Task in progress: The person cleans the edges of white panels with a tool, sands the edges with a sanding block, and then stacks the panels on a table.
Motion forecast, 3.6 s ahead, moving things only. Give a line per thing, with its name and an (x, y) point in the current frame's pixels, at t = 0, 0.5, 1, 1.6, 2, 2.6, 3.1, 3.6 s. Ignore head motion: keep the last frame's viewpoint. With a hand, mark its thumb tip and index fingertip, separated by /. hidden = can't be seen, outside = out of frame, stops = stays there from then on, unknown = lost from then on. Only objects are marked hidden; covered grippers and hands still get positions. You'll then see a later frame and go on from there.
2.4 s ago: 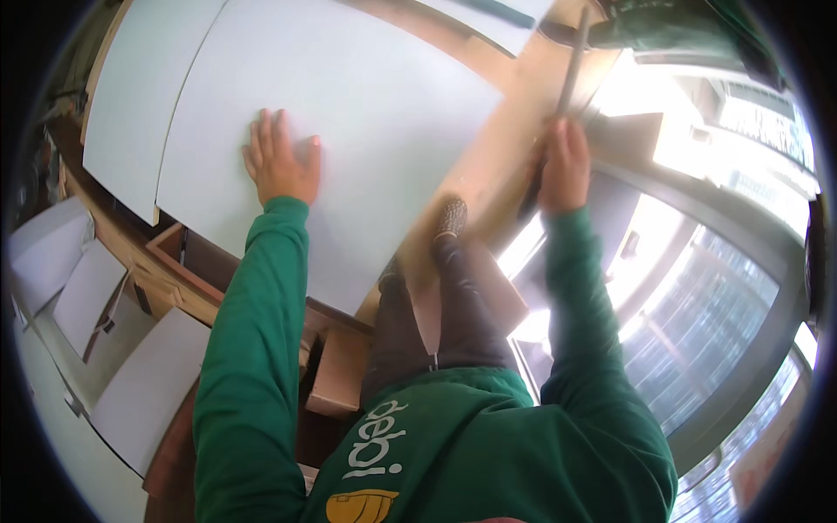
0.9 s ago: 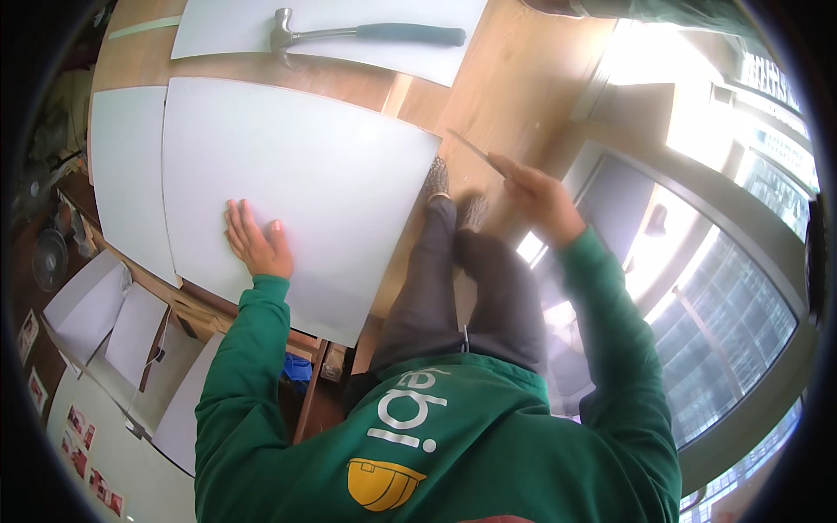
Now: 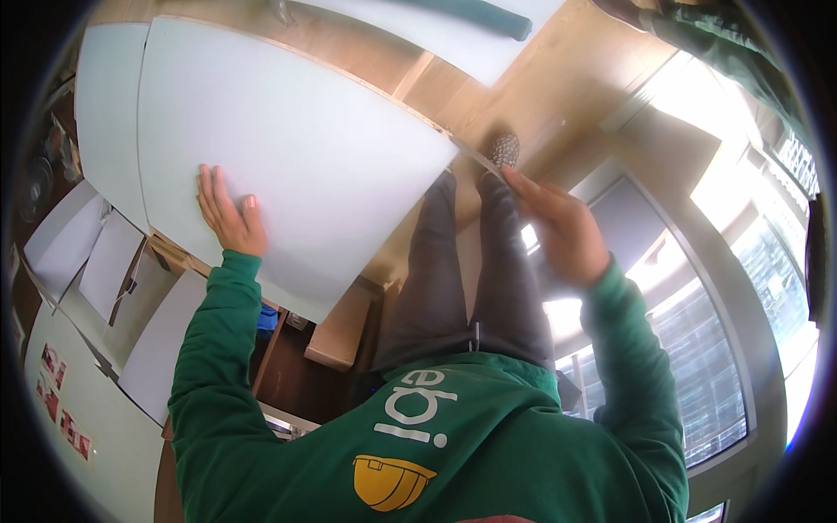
flat metal file: (506, 177) (494, 170) (483, 153) (496, 167) (496, 173) (525, 199) (482, 264) (341, 347)
right hand: (530, 208)/(510, 172) (517, 197)/(495, 160) (503, 181)/(483, 142) (517, 196)/(498, 158) (516, 198)/(499, 161) (521, 197)/(518, 185) (487, 239)/(475, 237) (328, 332)/(327, 317)

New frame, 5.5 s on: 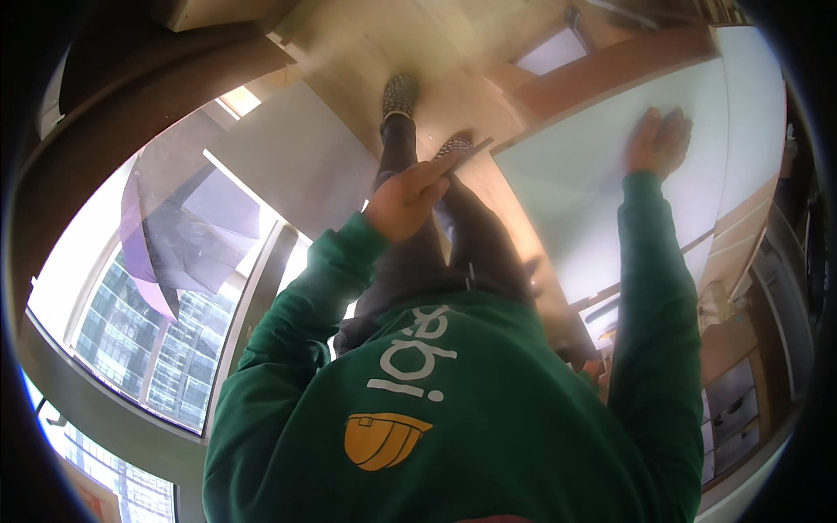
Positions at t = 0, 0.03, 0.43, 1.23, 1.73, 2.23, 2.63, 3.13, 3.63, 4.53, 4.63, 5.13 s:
flat metal file: (438, 169) (438, 169) (460, 171) (448, 167) (462, 173) (459, 160) (474, 156) (474, 154) (460, 156) (468, 155) (468, 152) (453, 154)
left hand: (442, 183)/(456, 151) (443, 184)/(458, 151) (462, 184)/(479, 150) (454, 174)/(465, 140) (464, 183)/(476, 148) (466, 172)/(476, 137) (471, 170)/(485, 134) (468, 169)/(486, 136) (461, 169)/(477, 136) (496, 140)/(492, 152) (496, 138)/(492, 150) (482, 158)/(479, 161)

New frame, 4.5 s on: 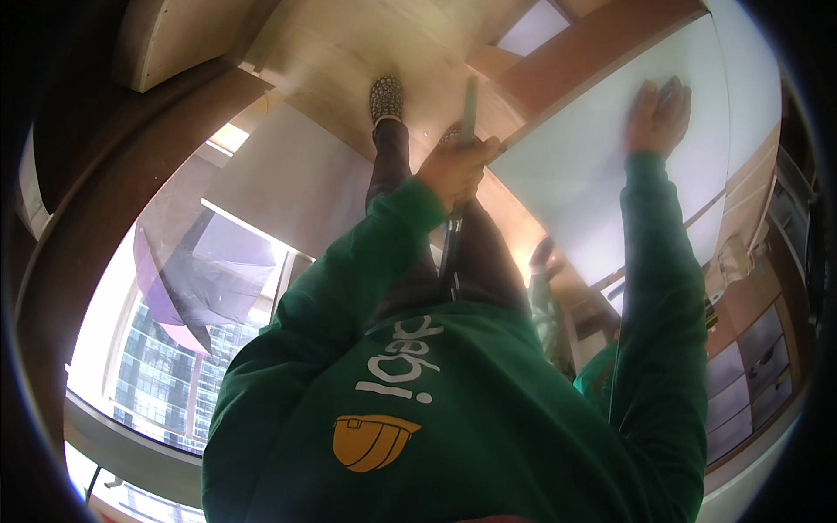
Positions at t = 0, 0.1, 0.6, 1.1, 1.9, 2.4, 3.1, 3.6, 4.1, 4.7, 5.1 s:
flat metal file: (463, 163) (462, 160) (447, 165) (444, 171) (445, 169) (439, 167) (449, 165) (353, 143) outside (656, 81) (674, 327)
left hand: (489, 143)/(487, 155) (488, 141)/(486, 153) (477, 164)/(475, 166) (472, 173)/(471, 167) (470, 174)/(466, 160) (469, 171)/(479, 156) (468, 172)/(464, 156) (374, 148)/(361, 141) outside (670, 118)/(633, 80) (685, 360)/(660, 326)

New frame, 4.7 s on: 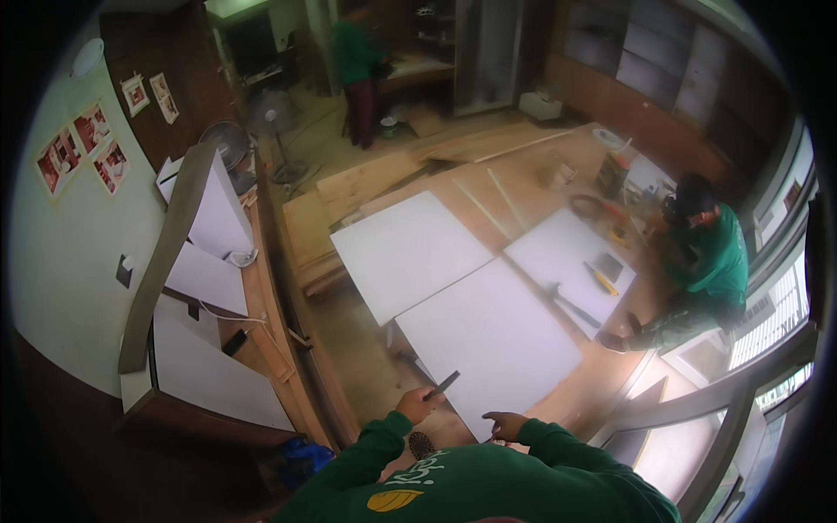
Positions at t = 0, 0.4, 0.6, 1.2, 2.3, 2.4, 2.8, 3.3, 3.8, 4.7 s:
flat metal file: (430, 395) (495, 401) (528, 408) (577, 459) (569, 486) (570, 489) (570, 487) (558, 481) (552, 491) (568, 493)
left hand: (441, 393)/(433, 399) (510, 388)/(507, 396) (536, 397)/(537, 395) (410, 422)/(410, 429) (461, 448)/(471, 426) (460, 450)/(473, 428) (461, 452)/(475, 434) (451, 433)/(468, 428) (451, 438)/(461, 429) (465, 434)/(462, 438)
right hand: (486, 429)/(485, 420) (495, 432)/(499, 413) (508, 429)/(508, 418) (562, 469)/(563, 472) (558, 495)/(557, 497) (557, 500)/(557, 502) (559, 507)/(562, 502) (553, 490)/(551, 486) (548, 499)/(548, 496) (563, 501)/(563, 500)

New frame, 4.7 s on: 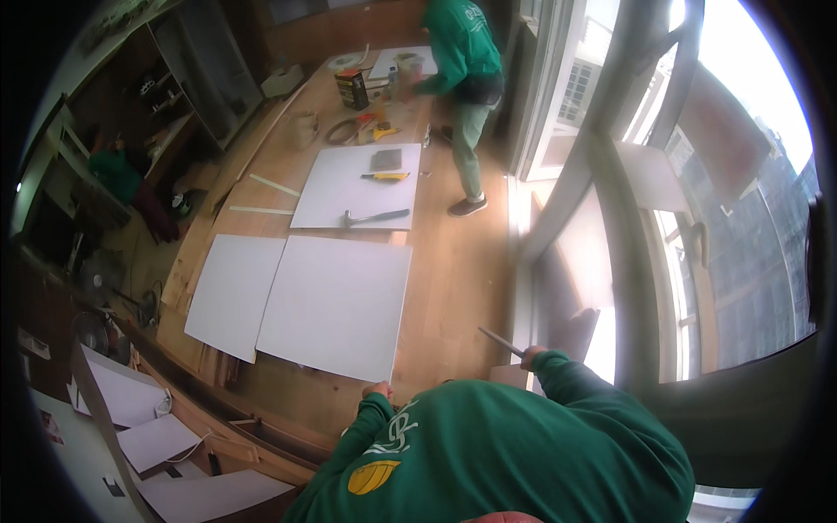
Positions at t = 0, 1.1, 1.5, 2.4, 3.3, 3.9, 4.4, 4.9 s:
left hand: (385, 383)/(388, 387) (385, 382)/(388, 384) (390, 390)/(391, 394) (383, 382)/(391, 379) (389, 385)/(393, 385) (365, 388)/(376, 392) (372, 390)/(374, 393) (387, 375)/(392, 381)

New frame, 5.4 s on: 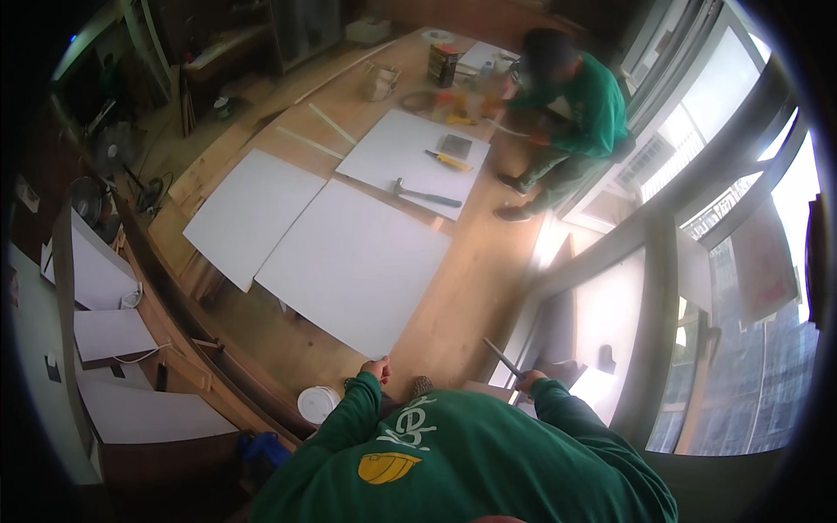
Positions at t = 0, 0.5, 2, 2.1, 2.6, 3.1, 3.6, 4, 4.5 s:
flat metal file: (518, 374) (516, 371) (503, 365) (499, 371) (494, 369) (486, 376) (487, 375) (497, 377) (502, 373)
left hand: (386, 355)/(387, 364) (391, 351)/(394, 365) (314, 395)/(309, 401) (314, 394)/(310, 399) (321, 391)/(317, 397) (311, 396)/(307, 403) (313, 397)/(312, 397) (319, 393)/(321, 403) (321, 351)/(322, 346)
right hand: (517, 386)/(519, 387) (515, 384)/(519, 382) (492, 378)/(497, 376) (492, 380)/(498, 379) (488, 383)/(495, 378) (482, 388)/(488, 384) (482, 387)/(487, 382) (486, 387)/(493, 382) (490, 384)/(496, 385)

